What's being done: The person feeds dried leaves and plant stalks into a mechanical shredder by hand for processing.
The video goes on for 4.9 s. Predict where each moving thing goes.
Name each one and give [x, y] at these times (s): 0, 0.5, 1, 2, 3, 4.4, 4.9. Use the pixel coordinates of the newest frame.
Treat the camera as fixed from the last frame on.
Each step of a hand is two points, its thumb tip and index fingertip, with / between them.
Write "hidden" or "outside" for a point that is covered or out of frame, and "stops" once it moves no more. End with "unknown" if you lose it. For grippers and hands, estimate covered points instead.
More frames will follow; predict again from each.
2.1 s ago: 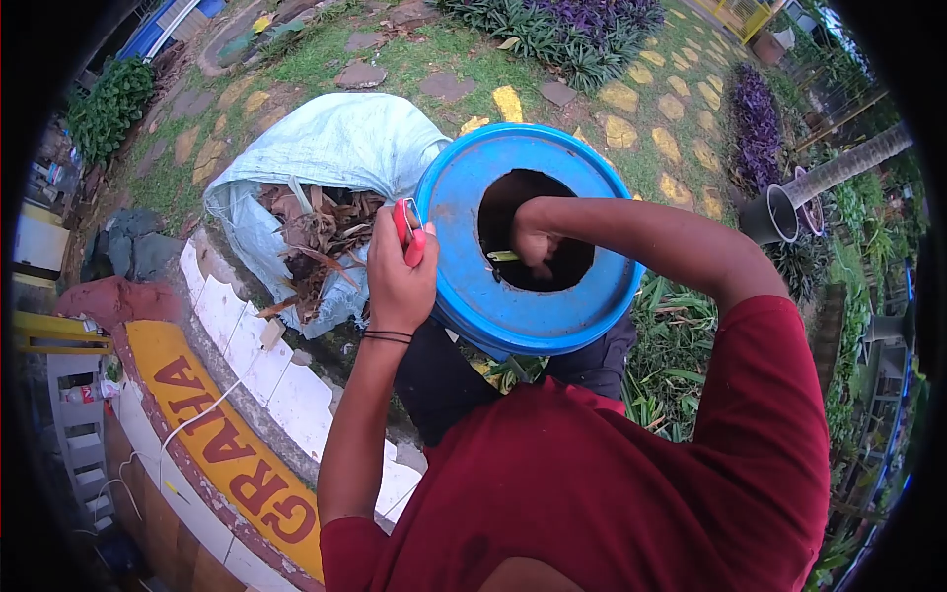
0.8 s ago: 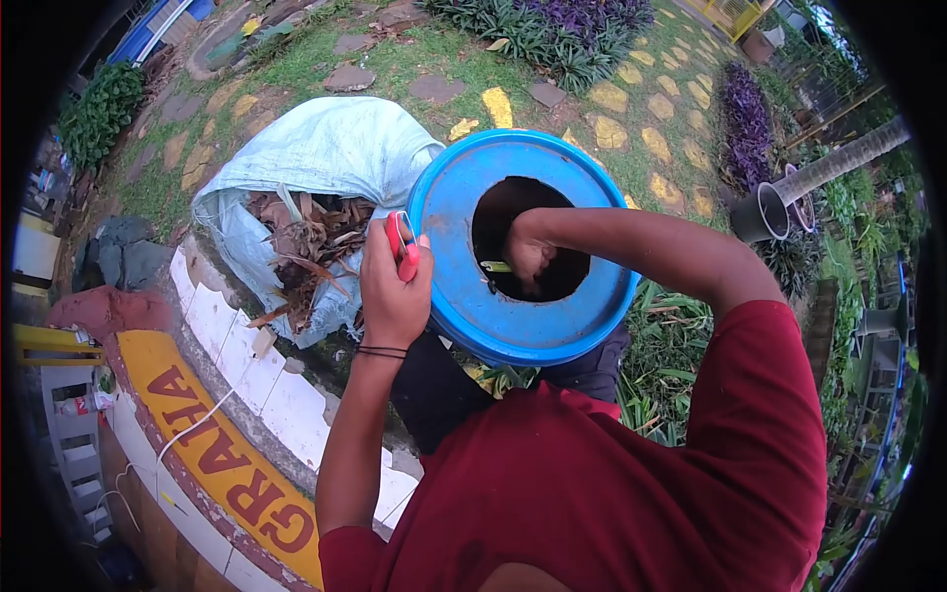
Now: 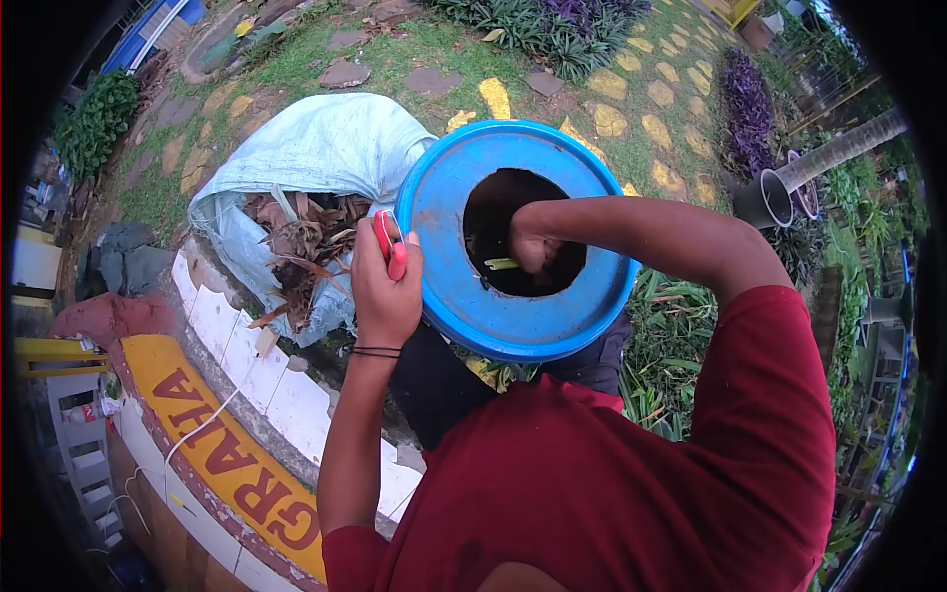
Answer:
red-handled pruning shears: [391, 247] [390, 246] [392, 245] [404, 353] [338, 471] [574, 394] [502, 423]
green plant stalk: [503, 263] [492, 245] [497, 223] [655, 269] [562, 577] [627, 415] [575, 428]
left hand: [413, 236]/[395, 238] [413, 237]/[393, 238] [411, 237]/[390, 237] [431, 353]/[422, 351] [347, 475]/[356, 441] [586, 403]/[588, 369] [524, 420]/[517, 394]
right hand: [546, 280]/[544, 276] [536, 270]/[531, 261] [510, 273]/[521, 270] [702, 277]/[686, 300] outside/[560, 565] [610, 401]/[603, 398] [570, 429]/[562, 419]

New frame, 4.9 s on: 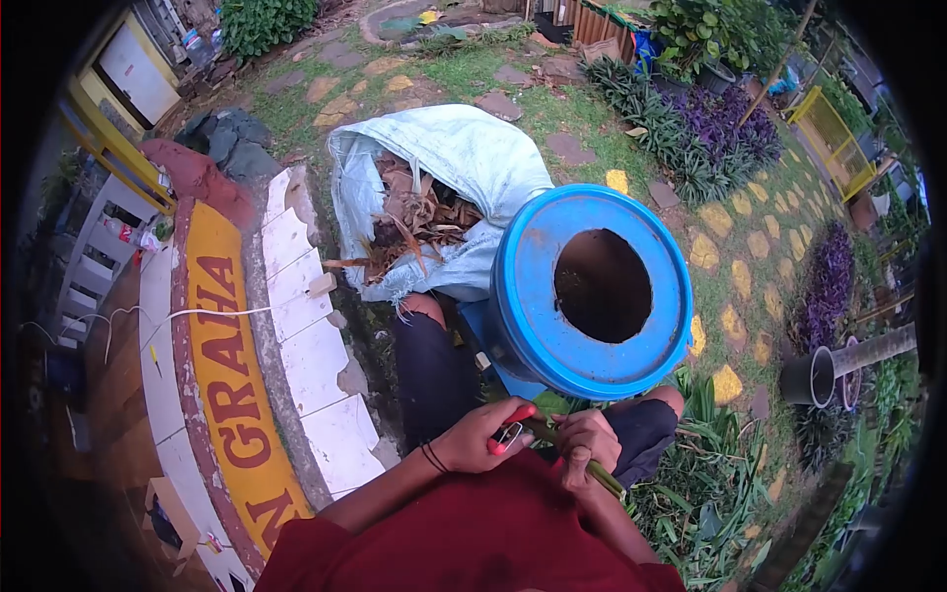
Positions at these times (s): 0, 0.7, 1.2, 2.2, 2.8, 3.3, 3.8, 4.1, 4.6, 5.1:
red-handled pruning shears: [511, 432] [465, 370] [484, 384] [470, 377] stops
green plant stalk: [577, 453] [489, 408] [494, 394] [482, 386] stops
bunch of large dried brown leaves: hidden hidden hidden hidden hidden hidden hidden hidden [478, 193] [454, 167]
pale blue woven sack: [429, 200] [429, 200] [429, 200] [411, 180] [423, 193] stops
left hand: [531, 438]/[536, 413] [481, 372]/[493, 359] [373, 235]/[381, 209] [367, 100]/[375, 94] [450, 208]/[453, 199] [447, 172]/[438, 181] [486, 161]/[473, 143] [488, 193]/[483, 167] [490, 212]/[484, 193] [463, 190]/[456, 174]
right hand: [575, 447]/[568, 444] [461, 407]/[485, 362] [474, 401]/[491, 380] [464, 394]/[475, 369] [468, 391]/[478, 363] [465, 388]/[479, 368] [468, 401]/[480, 379] [467, 391]/[481, 369] [462, 386]/[476, 366] [469, 392]/[479, 369]

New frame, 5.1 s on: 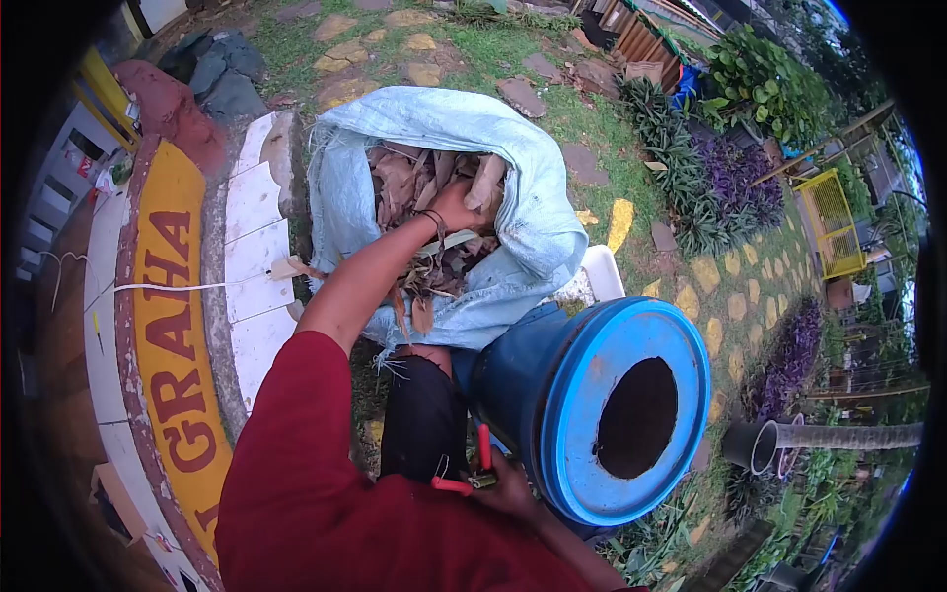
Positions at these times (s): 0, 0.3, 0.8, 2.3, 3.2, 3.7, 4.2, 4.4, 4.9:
red-handled pruning shears: [469, 468] [469, 474] [473, 492] [510, 533] [532, 565] [557, 583] [703, 589] [749, 573] [730, 502]
green plant stalk: [482, 480] [481, 487] [487, 503] [521, 541] [542, 572] [562, 591] outside [694, 591] [683, 547]
bunch of large dried brown leaves: [481, 185] [481, 150] [431, 116] [694, 183] [746, 414] [717, 432] [691, 372] [694, 379] [708, 409]
left hand: [485, 218]/[479, 192] [465, 160]/[459, 142] [400, 121]/[403, 79] [460, 196]/outside [708, 435]/[718, 400] [643, 460]/[663, 424] [624, 391]/[623, 366] [625, 411]/[624, 387] [633, 403]/[632, 378]
right hand: [462, 481]/[476, 458] [459, 491]/[475, 465] [465, 510]/[484, 484] [498, 547]/[523, 525] [517, 569]/[545, 561] [533, 584]/[563, 579] [663, 585]/[687, 582] [713, 571]/[723, 568] [705, 514]/[715, 503]

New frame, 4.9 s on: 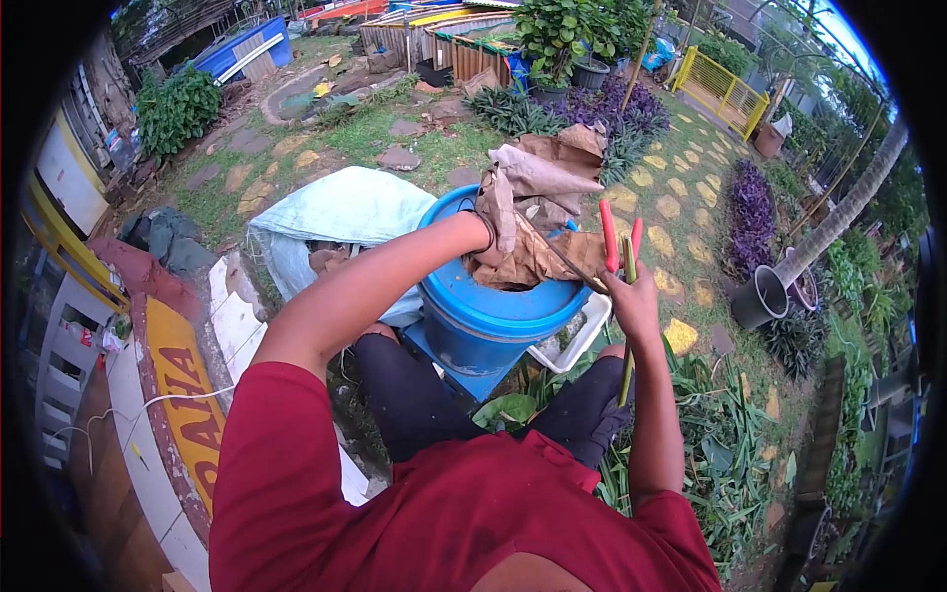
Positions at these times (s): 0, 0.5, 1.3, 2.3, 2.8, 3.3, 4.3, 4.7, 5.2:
red-handled pruning shears: [620, 249] [610, 256] [598, 219] [596, 237] [576, 229] [577, 241] [691, 227] [751, 188] [525, 193]
green plant stalk: [629, 318] [612, 324] [611, 250] [606, 298] [591, 250] [599, 301] [649, 303] [654, 242] [534, 217]
bunch of large dried brown leaves: [540, 210] [539, 211] [534, 224] [532, 208] [535, 217] [538, 221] [535, 227] [531, 246] [492, 267]
left hand: [504, 253]/[500, 244] [507, 263]/[505, 255] [515, 285]/[498, 278] [495, 281]/[493, 242] [468, 229]/[453, 202] [514, 226]/[512, 203] [504, 267]/[475, 235] [513, 294]/[532, 266] [495, 254]/[470, 221]
right hand: [603, 269]/[615, 262] [589, 273]/[599, 267] [587, 245]/[601, 230] [581, 258]/[595, 246] [568, 249]/[588, 233] [562, 266]/[569, 242] [654, 246]/[665, 246] [727, 165]/[724, 179] [505, 211]/[523, 210]

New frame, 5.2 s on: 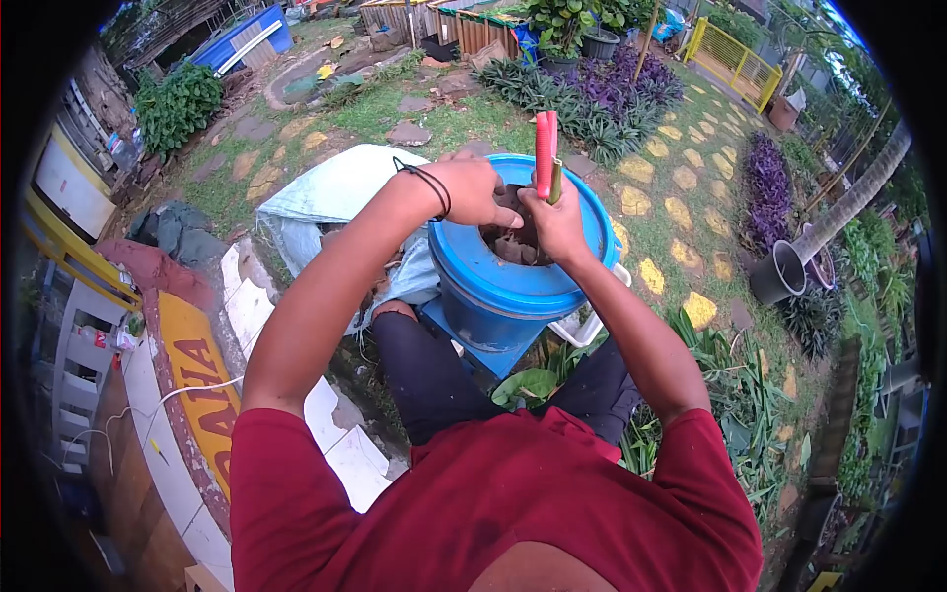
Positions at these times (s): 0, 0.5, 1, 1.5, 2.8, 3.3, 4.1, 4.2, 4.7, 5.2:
red-handled pruning shears: [545, 163] [665, 98] [569, 77] [547, 75] [390, 361] [410, 368] stops
green plant stalk: [555, 188] [583, 184] [568, 150] [558, 173] [564, 185] [520, 190] [535, 152] [533, 175] [527, 179] [516, 180]
bunch of large dried brown leaves: [513, 241] [490, 232] [490, 232] [490, 232] [494, 205] [488, 214] [493, 196] [497, 214] [501, 210] [490, 201]
left hand: [516, 228]/[487, 193] [515, 143]/[516, 123] [607, 131]/[590, 72] [586, 97]/[605, 90] [409, 363]/[407, 376] [426, 370]/[415, 379] stops
right hand: [524, 182]/[543, 180] [605, 110]/[628, 114] [533, 108]/[546, 76] [516, 127]/[527, 92] [551, 168]/[566, 175] [507, 173]/[523, 180] [526, 124]/[548, 144] [519, 152]/[542, 163] [514, 161]/[543, 167] [500, 163]/[531, 164]

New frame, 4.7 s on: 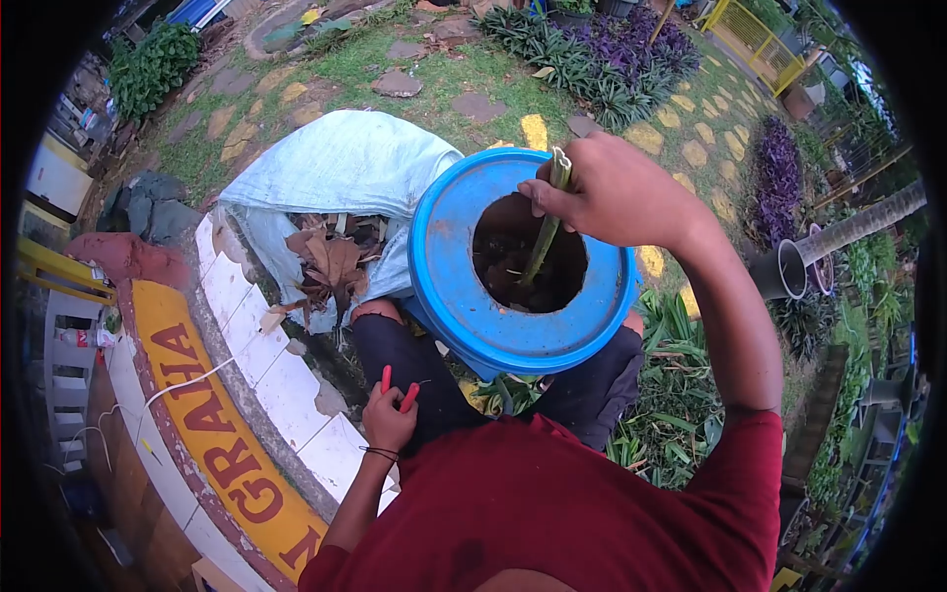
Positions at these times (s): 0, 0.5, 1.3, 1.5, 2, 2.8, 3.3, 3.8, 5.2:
green plant stalk: [547, 225] [530, 218] [510, 289] [515, 219] [510, 269] [512, 217] [506, 228] [486, 219] [492, 220]
bunch of large dried brown leaves: [507, 277] [497, 253] hidden hidden hidden hidden hidden hidden [539, 277]
right hand: [532, 200]/[571, 204] [509, 192]/[552, 194] [516, 287]/[531, 281] [508, 239]/[540, 232] [525, 264]/[532, 263] [504, 235]/[528, 225] [509, 235]/[526, 228] [475, 227]/[482, 216] [504, 242]/[518, 232]

